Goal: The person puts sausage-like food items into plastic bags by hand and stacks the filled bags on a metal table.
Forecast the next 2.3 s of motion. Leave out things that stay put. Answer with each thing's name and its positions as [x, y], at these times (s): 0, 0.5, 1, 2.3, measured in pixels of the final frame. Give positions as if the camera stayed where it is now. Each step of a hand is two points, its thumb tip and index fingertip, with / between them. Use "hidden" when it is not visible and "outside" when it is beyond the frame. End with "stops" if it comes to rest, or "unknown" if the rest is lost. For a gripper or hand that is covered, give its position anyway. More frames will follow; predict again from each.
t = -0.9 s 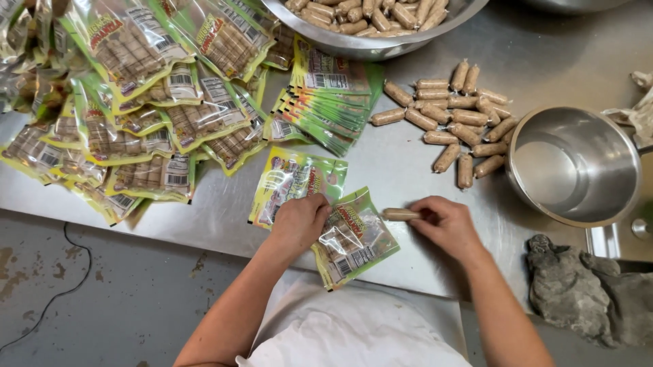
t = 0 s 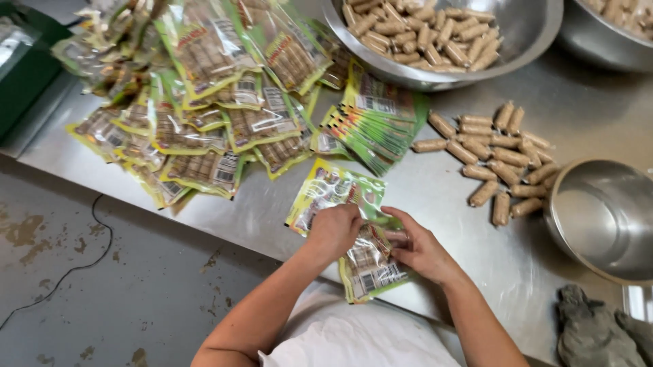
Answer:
green and yellow bag of sausages: [369, 263] [325, 217] [247, 191] [247, 191]
pair of brown sausages: [481, 182] [481, 182] [481, 180] [427, 248]
left hand: [360, 223]/[356, 225] [293, 196]/[294, 200] [352, 235]/[348, 230] [356, 225]/[351, 226]
right hand: [389, 258]/[380, 209] [467, 236]/[463, 214] [478, 190]/[473, 183] [429, 249]/[428, 232]

